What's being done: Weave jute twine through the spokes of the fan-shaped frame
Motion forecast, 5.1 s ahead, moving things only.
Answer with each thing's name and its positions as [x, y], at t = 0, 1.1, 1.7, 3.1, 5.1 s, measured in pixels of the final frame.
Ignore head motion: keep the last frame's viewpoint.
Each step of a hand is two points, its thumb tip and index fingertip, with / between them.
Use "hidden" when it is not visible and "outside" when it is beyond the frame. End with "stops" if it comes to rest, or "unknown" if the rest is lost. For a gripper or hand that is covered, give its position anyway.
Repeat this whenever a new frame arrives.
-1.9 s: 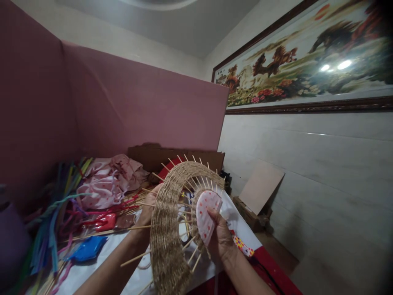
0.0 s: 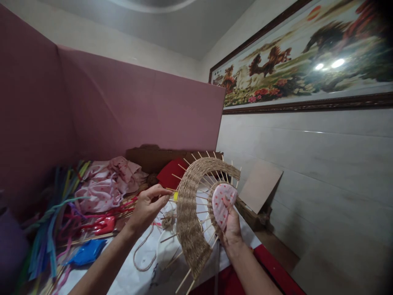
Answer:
fan-shaped woven frame with spokes: [201, 205] [205, 202] [209, 199] [213, 197] [219, 194]
jute twine with small ball: [146, 239] [148, 255] [148, 255] [151, 260] hidden
left hand: [170, 195]/[174, 196] [177, 200]/[178, 210] [180, 201]/[184, 207] [183, 208]/[183, 213] unknown
right hand: [222, 199]/[217, 195] [226, 200]/[221, 195] [231, 199]/[226, 195] [234, 199]/[227, 196] [239, 199]/[231, 197]

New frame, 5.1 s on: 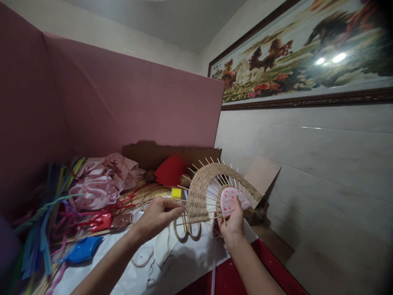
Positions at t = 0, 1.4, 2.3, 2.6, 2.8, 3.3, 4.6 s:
jute twine with small ball: hidden [143, 260] [143, 260] [144, 260] [144, 261] [145, 262] [186, 216]

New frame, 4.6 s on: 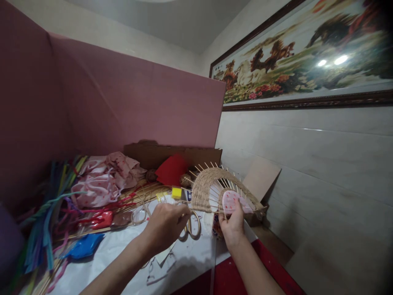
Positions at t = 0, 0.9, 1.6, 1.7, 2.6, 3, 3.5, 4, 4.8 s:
fan-shaped woven frame with spokes: [219, 190] [216, 190] [216, 190] [217, 190] [210, 191] [210, 191] [207, 193] [204, 195] [203, 196]
jute twine with small ball: [186, 215] [145, 261] [145, 262] [145, 261] [148, 260] [147, 259] [145, 252] [145, 246] [145, 247]
left hand: [186, 214]/[187, 220] [180, 208]/[179, 212] [180, 205]/[177, 209] [181, 204]/[176, 206] [185, 207]/[185, 210] [180, 203]/[174, 207] [178, 204]/[171, 207] [176, 203]/[171, 206] [177, 206]/[171, 210]
right hand: [236, 198]/[233, 196] [232, 196]/[227, 195] [231, 198]/[227, 196] [231, 198]/[227, 196] [227, 196]/[223, 195] [227, 197]/[222, 196] [224, 196]/[218, 195] [219, 197]/[216, 194] [219, 197]/[216, 193]

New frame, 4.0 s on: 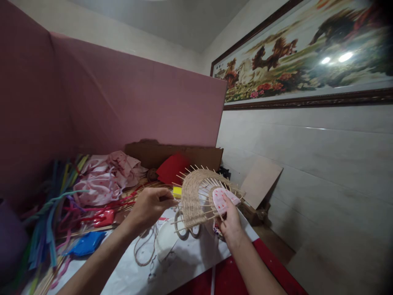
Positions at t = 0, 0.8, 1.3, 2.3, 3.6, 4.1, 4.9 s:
fan-shaped woven frame with spokes: [205, 194] [204, 195] [204, 195] [202, 197] [195, 204] [194, 204] [201, 201]
jute twine with small ball: [146, 244] [146, 245] [147, 245] [145, 241] [141, 230] [144, 229] [161, 213]
left hand: [177, 202]/[172, 205] [178, 204]/[172, 208] [181, 205]/[176, 211] [175, 200]/[168, 206] [162, 192]/[160, 195] [165, 194]/[161, 197] [159, 202]/[165, 199]
right hand: [220, 196]/[217, 193] [220, 196]/[217, 192] [220, 196]/[217, 191] [217, 196]/[214, 192] [212, 197]/[208, 194] [212, 196]/[208, 193] [217, 196]/[213, 190]

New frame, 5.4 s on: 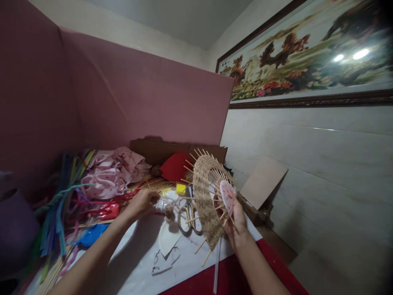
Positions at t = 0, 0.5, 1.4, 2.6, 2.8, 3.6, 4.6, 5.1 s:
jute twine with small ball: [168, 210] [163, 210] [161, 212] [148, 212] [149, 209] [151, 204] [151, 212] [149, 212]
left hand: [155, 202]/[160, 203] [147, 181]/[144, 189] [162, 207]/[165, 204] [152, 215]/[152, 213] [152, 214]/[153, 208] [152, 210]/[149, 200] [159, 215]/[158, 210] [157, 211]/[155, 205]

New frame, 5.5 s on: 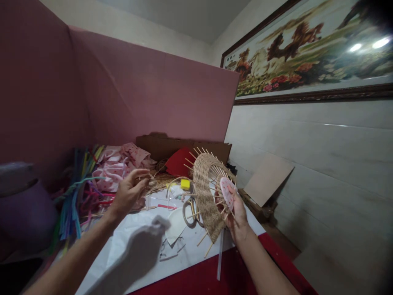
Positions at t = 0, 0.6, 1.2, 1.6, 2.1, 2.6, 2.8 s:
jute twine with small ball: [141, 199] [146, 226] [144, 230] [139, 232] [137, 204] [142, 228] [139, 221]
left hand: [153, 183]/[153, 178] [140, 166]/[145, 161] [118, 122]/[145, 140] [153, 220]/[149, 216] [147, 186]/[151, 174] [167, 185]/[168, 183] [188, 203]/[196, 210]

